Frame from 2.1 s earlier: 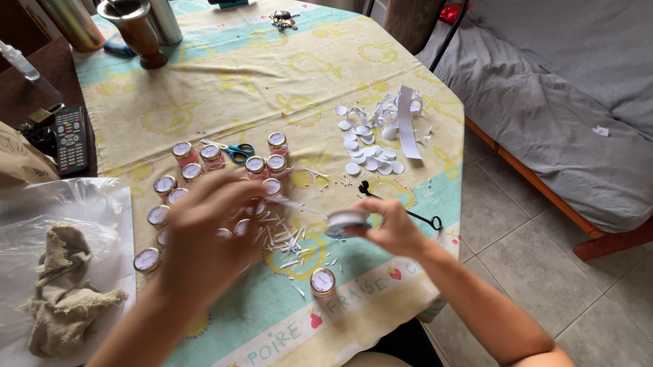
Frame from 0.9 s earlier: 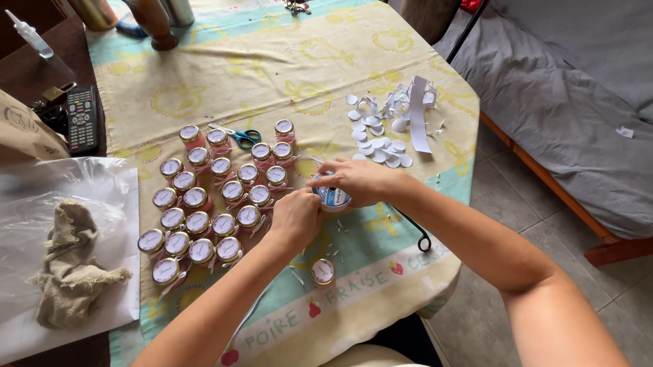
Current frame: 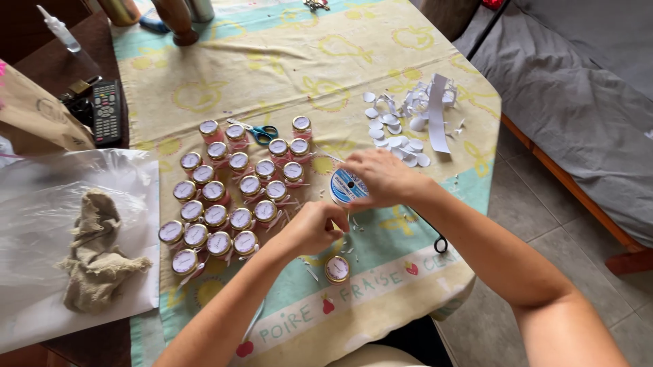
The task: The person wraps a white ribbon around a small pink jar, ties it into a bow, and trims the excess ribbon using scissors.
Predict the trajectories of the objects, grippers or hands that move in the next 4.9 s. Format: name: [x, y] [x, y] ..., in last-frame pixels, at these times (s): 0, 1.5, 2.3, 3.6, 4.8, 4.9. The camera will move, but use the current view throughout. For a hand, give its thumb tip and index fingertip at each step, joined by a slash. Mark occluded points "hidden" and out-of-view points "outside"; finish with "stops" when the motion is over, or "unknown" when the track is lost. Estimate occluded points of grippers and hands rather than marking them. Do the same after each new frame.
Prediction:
black long-handled trimmer scissors: [430, 225] [420, 201] [413, 238] [412, 236] [428, 202] [428, 202]
length of white ribbon: [265, 296] [329, 237] [333, 254] [348, 243] [346, 314] [355, 308]
left hand: [343, 235]/[348, 231] [338, 237]/[343, 225] [347, 241]/[356, 219] [351, 247]/[361, 201] [336, 330]/[340, 305] [353, 316]/[357, 311]
right hand: [348, 210]/[341, 168] [447, 236]/[443, 223] [456, 262]/[440, 264] [442, 259]/[438, 258] [360, 315]/[358, 315] [362, 310]/[361, 312]

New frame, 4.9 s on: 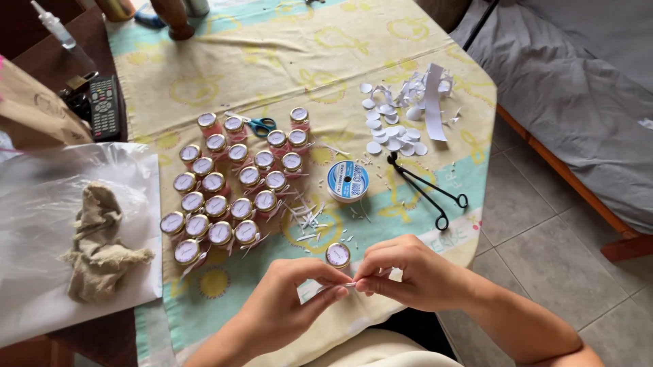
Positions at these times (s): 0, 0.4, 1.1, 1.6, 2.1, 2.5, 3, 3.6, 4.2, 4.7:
length of white ribbon: [351, 284] [347, 265] [344, 263] [340, 285] [340, 293] [338, 291] [339, 287] [338, 277] [352, 265] [343, 242]
small pink jar with gold lid: [338, 258] [338, 258] [338, 258] [338, 258] [336, 264] [332, 257] [332, 254] [333, 239] stops
left hand: [349, 291]/[353, 287] [317, 274]/[318, 278] [311, 275]/[312, 277] [339, 292]/[338, 299] [342, 292]/[343, 301] [334, 288]/[339, 294] [339, 286]/[340, 292] [338, 286]/[334, 289] [323, 266]/[310, 254] [308, 228]/[307, 226]
right hand: [357, 285]/[357, 288] [373, 259]/[374, 259] [366, 263]/[374, 262] [338, 299]/[347, 302] [336, 271]/[321, 254] [307, 265]/[344, 245] [352, 264]/[342, 253] [340, 247]/[357, 240] [347, 247]/[348, 234] [323, 221]/[318, 214]

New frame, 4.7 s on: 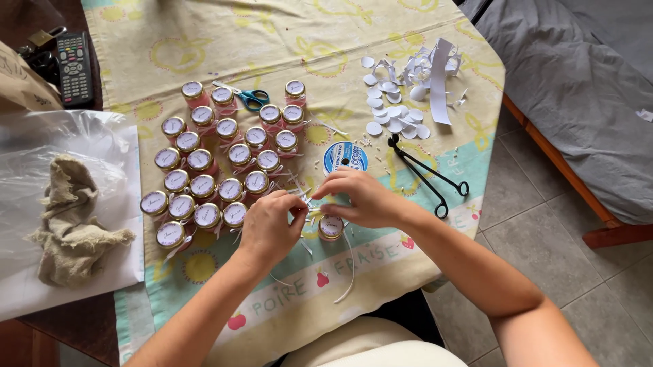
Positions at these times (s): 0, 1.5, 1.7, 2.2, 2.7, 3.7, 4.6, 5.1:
length of white ribbon: [342, 230] [335, 206] [339, 210] [338, 209] [343, 214] [353, 249] [361, 244] [371, 226]
left hand: [305, 213]/[303, 211] [309, 215]/[309, 212] [330, 216]/[330, 207] [323, 207]/[322, 210] [296, 213]/[299, 214] [345, 251]/[344, 253] [350, 249]/[349, 253] [314, 243]/[319, 248]
right hand: [322, 208]/[316, 201] [347, 201]/[355, 201] [345, 205]/[350, 206] [347, 208]/[354, 211] [381, 215]/[388, 220] [359, 247]/[365, 250] [373, 239]/[382, 244] [428, 214]/[440, 221]

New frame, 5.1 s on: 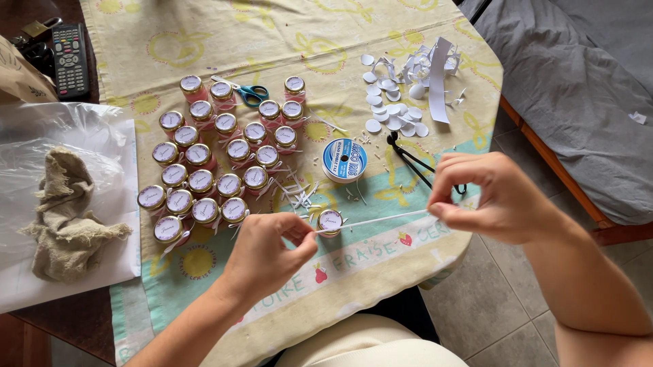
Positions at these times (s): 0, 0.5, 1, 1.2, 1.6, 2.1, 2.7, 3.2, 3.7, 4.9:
length of white ribbon: [369, 221] [354, 229] [337, 203] [344, 210] [341, 245] [328, 270] [329, 275] [330, 272] [334, 269] [333, 258]
small pink jar with gold lid: [330, 223] [330, 223] [330, 223] [330, 223] [330, 223] [330, 223] [328, 238] [332, 232] stops
left hand: [312, 238]/[318, 244] [355, 236]/[348, 238] [297, 208]/[293, 214] [302, 214]/[297, 216] [310, 255]/[307, 261] [329, 265]/[328, 273] [330, 264]/[325, 269] [330, 263]/[331, 260] [339, 260]/[336, 264] [338, 258]/[337, 266]
right hand: [427, 209]/[439, 216] [355, 228]/[359, 228] [373, 197]/[378, 200] [376, 212]/[379, 214] [354, 257]/[359, 257] [327, 272]/[337, 277] [325, 251]/[326, 235] [336, 240]/[326, 205] [333, 301]/[348, 301] [342, 280]/[341, 270]

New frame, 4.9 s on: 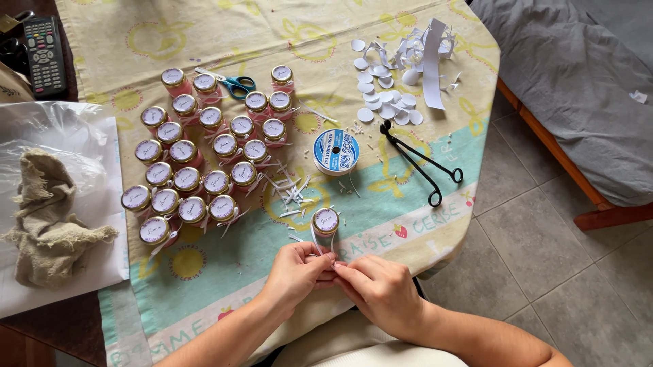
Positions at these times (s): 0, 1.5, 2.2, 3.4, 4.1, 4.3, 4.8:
left hand: [334, 253]/[334, 261] [344, 274]/[350, 268] [335, 222]/[324, 214] [336, 221]/[331, 212] [308, 211]/[308, 209] [335, 299]/[338, 287] [334, 273]/[347, 257]
right hand: [338, 277]/[337, 266] [346, 263]/[340, 257] [345, 257]/[341, 260] [332, 268]/[342, 268] [351, 267]/[350, 268] [351, 269]/[351, 267] [346, 270]/[346, 267]

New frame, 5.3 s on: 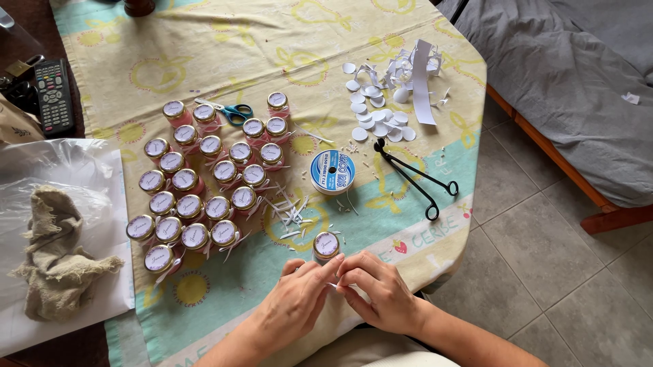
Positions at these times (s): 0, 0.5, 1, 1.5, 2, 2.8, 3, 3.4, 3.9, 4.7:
length of white ribbon: [334, 284] [331, 286] [325, 259] [328, 270] [328, 265] [327, 256] [329, 267] [329, 255] [323, 251] [311, 235]
small pink jar with gold lid: [326, 248] [326, 248] [326, 248] [326, 252] [326, 252] [325, 250] [327, 254] [327, 243] [321, 241] [311, 229]
left hand: [327, 286]/[342, 259] [312, 283]/[313, 280] [263, 277]/[282, 274] [325, 272]/[315, 235] [312, 266]/[312, 265] [309, 263]/[308, 265] [313, 274]/[312, 273] [312, 264]/[315, 265] [305, 261]/[315, 256] [299, 241]/[306, 237]
right hand: [342, 285]/[344, 285] [342, 290]/[344, 288] [365, 250]/[371, 252] [331, 272]/[333, 236] [339, 261]/[344, 261] [341, 251]/[350, 251] [345, 255]/[350, 260] [347, 247]/[348, 250] [340, 244]/[340, 243] [324, 244]/[320, 235]

